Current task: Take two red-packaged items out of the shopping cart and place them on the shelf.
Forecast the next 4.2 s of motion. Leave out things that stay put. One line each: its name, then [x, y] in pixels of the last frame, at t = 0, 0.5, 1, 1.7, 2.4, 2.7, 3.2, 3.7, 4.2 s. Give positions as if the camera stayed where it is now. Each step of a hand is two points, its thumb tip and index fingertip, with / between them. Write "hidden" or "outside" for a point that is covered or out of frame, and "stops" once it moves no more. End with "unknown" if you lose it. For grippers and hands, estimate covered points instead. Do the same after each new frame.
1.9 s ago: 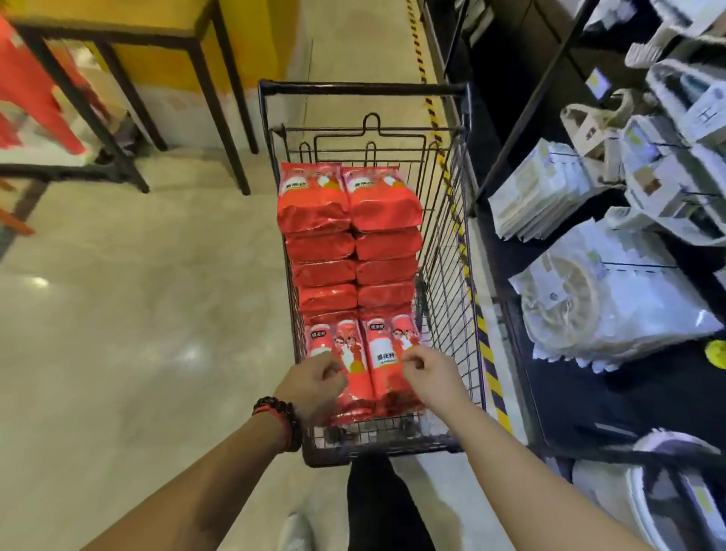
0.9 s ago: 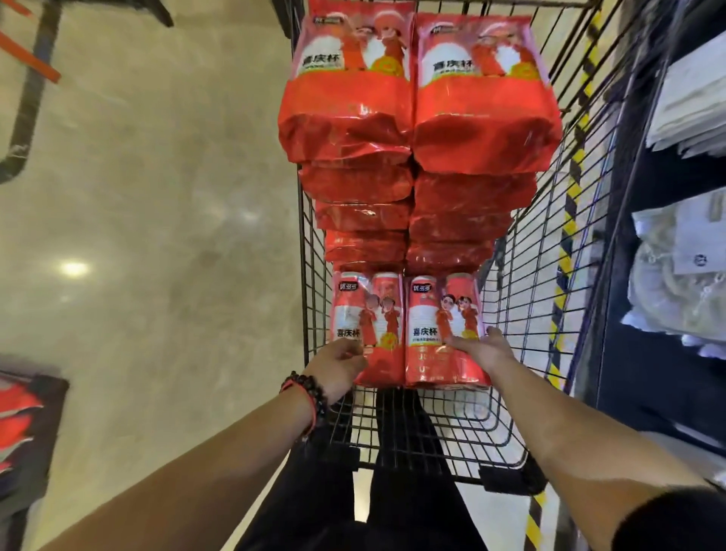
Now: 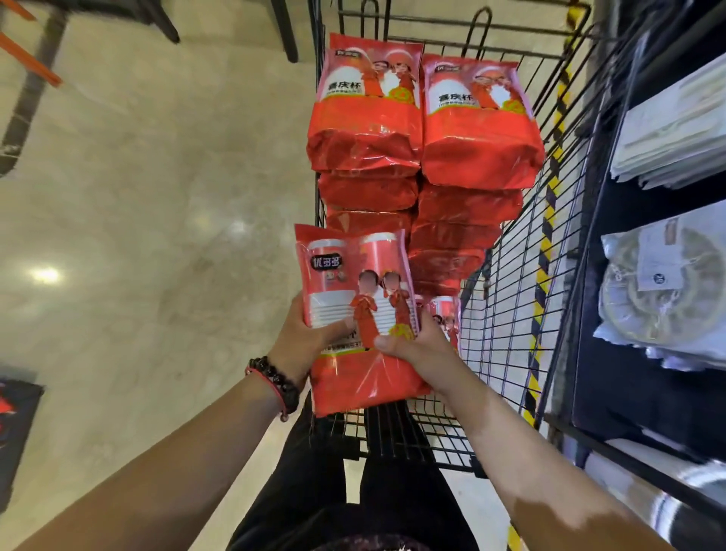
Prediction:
red pack of paper cups: [361, 318] [288, 308] [287, 314] [373, 345] outside outside hidden hidden hidden
red pack of paper cups: [419, 309] [419, 309] [370, 325] [573, 431] hidden hidden hidden hidden hidden
left hand: [362, 327]/[345, 297] [283, 316]/[274, 295] [281, 323]/[270, 295] [370, 353]/[355, 308] outside outside outside outside unknown
right hand: [372, 341]/[386, 311] [386, 316]/[393, 321] [366, 335]/[390, 328] [519, 383]/[549, 370] outside outside outside unknown

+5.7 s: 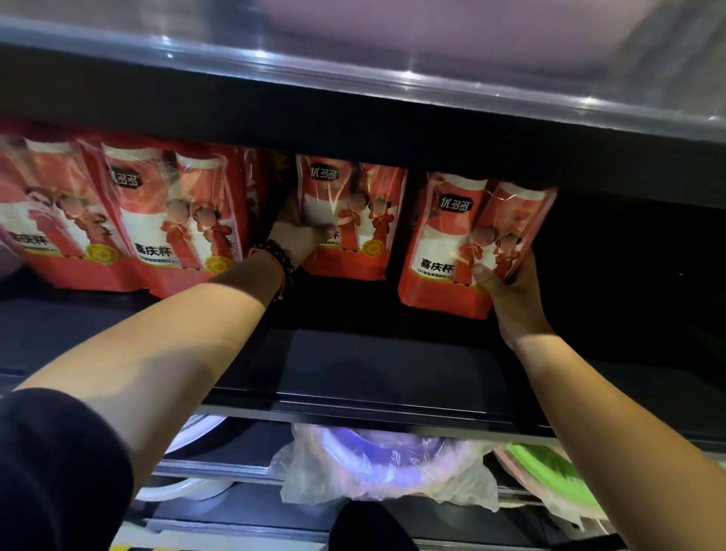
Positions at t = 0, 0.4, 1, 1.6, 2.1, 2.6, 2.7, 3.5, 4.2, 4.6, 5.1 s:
red pack of paper cups: [473, 244] [452, 232] [456, 244] stops
left hand: [335, 227]/[314, 198] [334, 225]/[311, 198] [301, 255]/[283, 253] [276, 492]/[284, 501] outside unknown
right hand: [475, 264]/[496, 238] [461, 250]/[470, 221] [474, 286]/[488, 283] [405, 470]/[388, 472] outside unknown

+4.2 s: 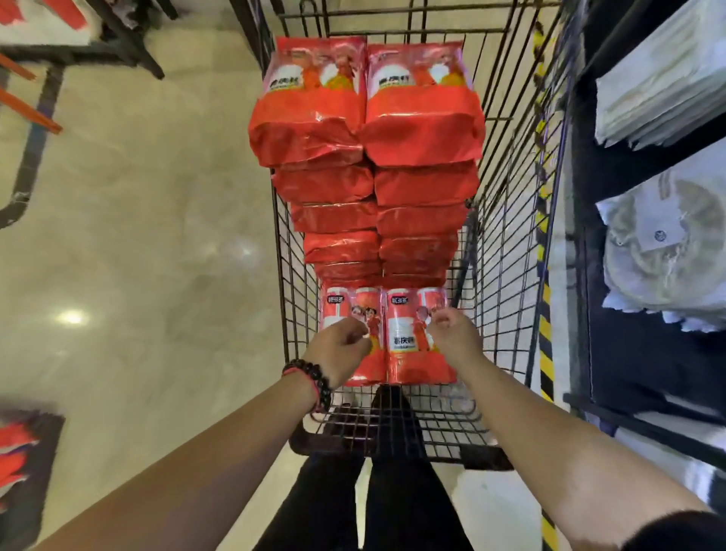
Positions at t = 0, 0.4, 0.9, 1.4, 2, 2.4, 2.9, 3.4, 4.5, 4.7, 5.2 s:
red pack of paper cups: [417, 334] [417, 334] [424, 337] [361, 341] [286, 327] [283, 337] [343, 360] [454, 489] hidden hidden hidden
red pack of paper cups: [352, 329] [352, 329] [352, 329] [352, 329] [352, 329] [369, 335] [441, 343] outside hidden hidden hidden
left hand: [366, 337]/[371, 331] [363, 352]/[367, 351] [373, 357]/[365, 349] [361, 340]/[354, 309] [296, 333]/[264, 305] [292, 343]/[263, 311] [356, 363]/[340, 314] [462, 529]/[455, 454] unknown
right hand: [428, 322]/[429, 321] [427, 336]/[452, 336] [419, 353]/[436, 349] [370, 370]/[371, 354] [366, 328]/[389, 326] [350, 341]/[382, 336] [433, 348]/[463, 341] outside unknown

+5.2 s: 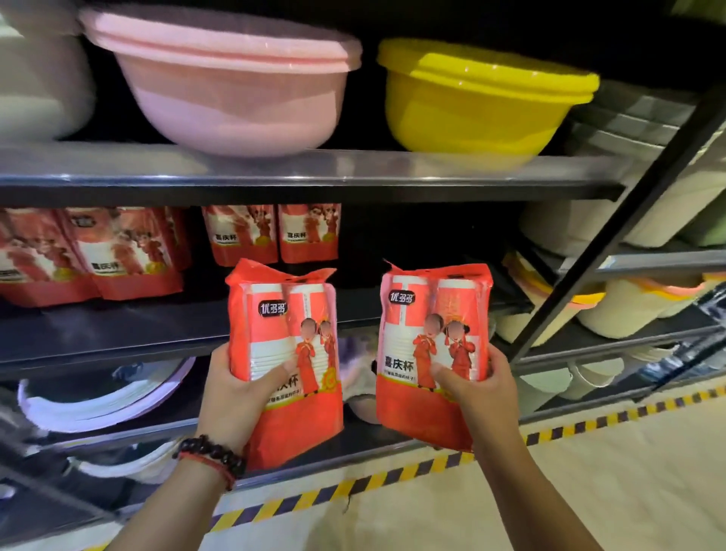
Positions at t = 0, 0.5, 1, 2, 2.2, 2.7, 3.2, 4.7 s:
red pack of paper cups: [286, 361] [267, 303] [238, 256] [239, 254] [239, 253] [240, 255] [242, 256] [75, 369]
red pack of paper cups: [433, 354] [389, 295] [326, 263] [311, 252] [309, 251] [313, 254] [313, 253] [136, 383]
left hand: [300, 367]/[262, 340] [271, 320]/[235, 304] [243, 272]/[224, 257] [229, 255]/[218, 235] [230, 256]/[211, 232] [233, 274]/[221, 249] [235, 272]/[214, 255] outside
right hand: [433, 367]/[465, 343] [386, 306]/[413, 284] [332, 273]/[351, 262] [323, 256]/[330, 240] [322, 257]/[326, 239] [325, 271]/[329, 249] [326, 270]/[332, 251] outside

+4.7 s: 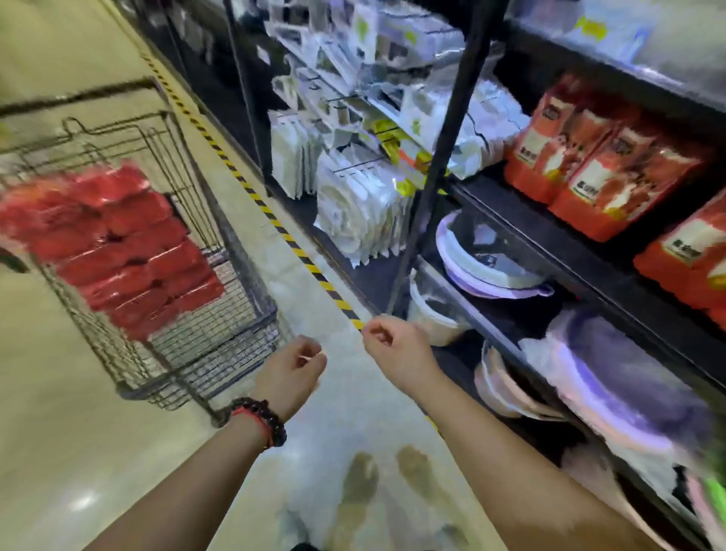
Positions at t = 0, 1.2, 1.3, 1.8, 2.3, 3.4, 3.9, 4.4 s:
red pack of paper cups: [111, 184] [111, 184] [111, 184] [111, 184] [111, 184] [21, 201] outside outside
red pack of paper cups: [36, 204] [36, 204] [36, 204] [36, 204] [36, 204] [36, 204] [33, 191] [56, 184]
left hand: [321, 358]/[325, 359] [51, 269]/[52, 265] [40, 264]/[42, 260] [13, 222]/[10, 216] [39, 210]/[40, 204] outside outside outside
right hand: [368, 338]/[365, 348] [107, 238]/[92, 238] [100, 233]/[82, 231] [93, 193]/[80, 193] [112, 161]/[146, 166] [20, 163]/[30, 172] [21, 174]/[61, 194] [47, 174]/[73, 185]

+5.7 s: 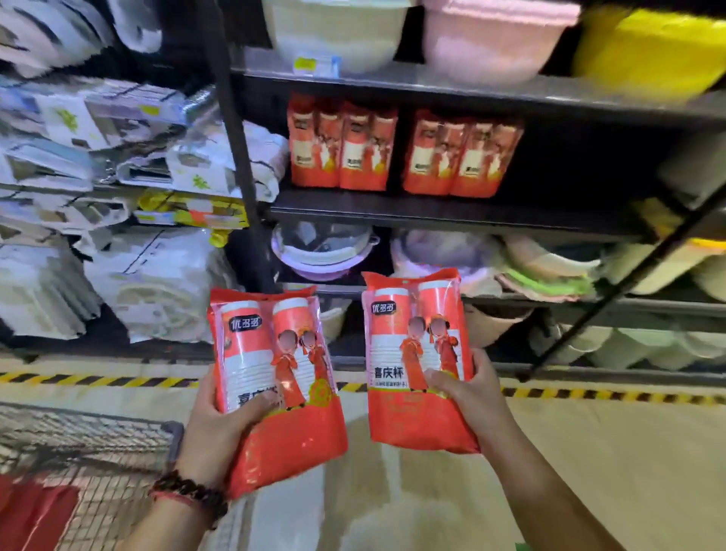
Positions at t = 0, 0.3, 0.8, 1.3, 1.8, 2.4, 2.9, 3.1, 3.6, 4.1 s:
red pack of paper cups: [278, 386] [454, 357] [526, 292] [544, 216] [559, 191] [530, 167] [521, 143] [522, 141] [516, 143] [509, 142]
red pack of paper cups: [417, 359] [593, 372] [663, 320] [646, 232] [649, 195] [606, 176] [593, 156] [587, 153] [571, 143] [567, 144]
left hand: [273, 403]/[250, 363] [480, 369]/[439, 328] [541, 295]/[525, 262] [553, 213]/[536, 191] [579, 184]/[548, 169] [536, 179]/[521, 156] [523, 155]/[508, 137] [520, 152]/[508, 135] [514, 155]/[501, 140] [512, 158]/[495, 150]
right hand: [425, 376]/[446, 348] [609, 389]/[620, 366] [687, 326]/[691, 317] [657, 232]/[675, 231] [658, 198]/[676, 190] [602, 190]/[616, 179] [593, 173]/[608, 158] [588, 168]/[601, 151] [568, 165]/[576, 151] [566, 166]/[575, 153]

